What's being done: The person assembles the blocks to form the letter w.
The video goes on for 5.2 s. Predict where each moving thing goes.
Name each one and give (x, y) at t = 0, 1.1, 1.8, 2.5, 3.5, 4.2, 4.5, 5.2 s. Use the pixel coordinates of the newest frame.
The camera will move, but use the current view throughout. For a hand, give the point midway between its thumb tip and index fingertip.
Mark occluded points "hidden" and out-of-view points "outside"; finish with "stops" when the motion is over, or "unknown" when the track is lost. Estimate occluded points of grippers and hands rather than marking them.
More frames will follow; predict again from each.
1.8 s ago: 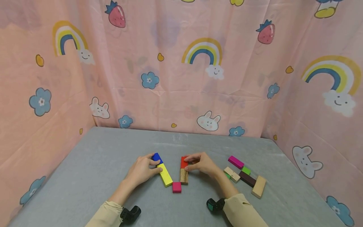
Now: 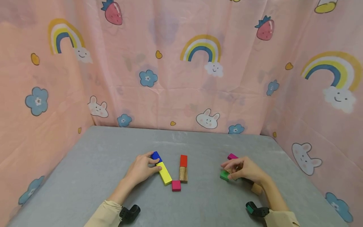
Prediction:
dark green square block: (225, 175) (223, 176) (223, 176) (222, 170) (213, 168) (194, 154) (192, 153) (190, 155)
right hand: (231, 172) (229, 176) (229, 174) (227, 170) (218, 168) (200, 154) (197, 153) (196, 155)

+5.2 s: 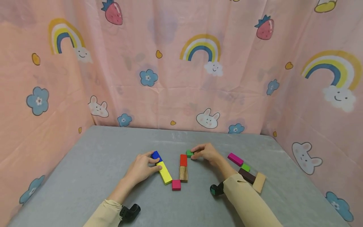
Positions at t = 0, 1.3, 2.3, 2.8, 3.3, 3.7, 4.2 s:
right hand: (196, 154) (195, 154) (195, 154) (196, 154) (198, 152) (217, 155) (236, 166)

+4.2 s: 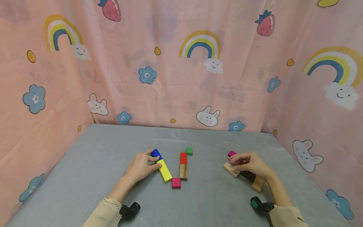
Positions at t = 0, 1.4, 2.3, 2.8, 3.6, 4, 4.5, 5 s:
pale wooden block with a dark knot: (231, 170) (231, 170) (231, 171) (230, 170) (229, 169) (224, 166) (200, 158) (197, 159)
right hand: (236, 164) (236, 172) (236, 172) (235, 172) (234, 169) (229, 166) (205, 160) (202, 161)

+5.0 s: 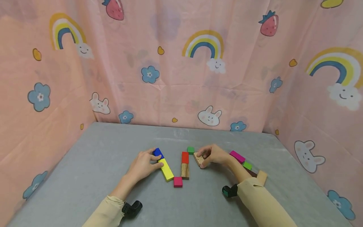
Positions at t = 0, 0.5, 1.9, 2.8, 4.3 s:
right hand: (204, 161) (204, 161) (203, 161) (206, 160) (254, 172)

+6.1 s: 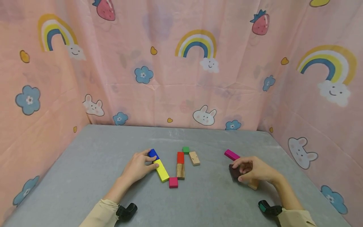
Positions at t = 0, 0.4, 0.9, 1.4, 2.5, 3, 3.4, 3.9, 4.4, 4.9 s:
dark brown rectangular block: (235, 172) (233, 170) (205, 174) (200, 173) stops
right hand: (240, 172) (238, 171) (209, 175) (205, 175) (204, 175) (204, 174) (205, 173) (212, 168) (218, 165) (242, 159)

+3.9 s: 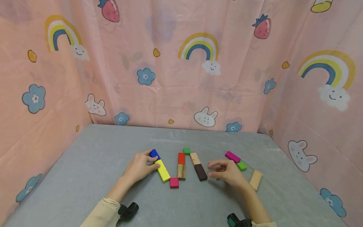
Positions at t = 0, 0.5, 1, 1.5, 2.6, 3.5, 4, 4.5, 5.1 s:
lime green square block: (242, 166) (242, 166) (242, 166) (242, 166) (242, 168) (243, 167) (238, 161) (212, 175) (211, 183)
right hand: (213, 169) (219, 166) (243, 160) (248, 164) (246, 169) (246, 166) (241, 162) (218, 175) (217, 182)

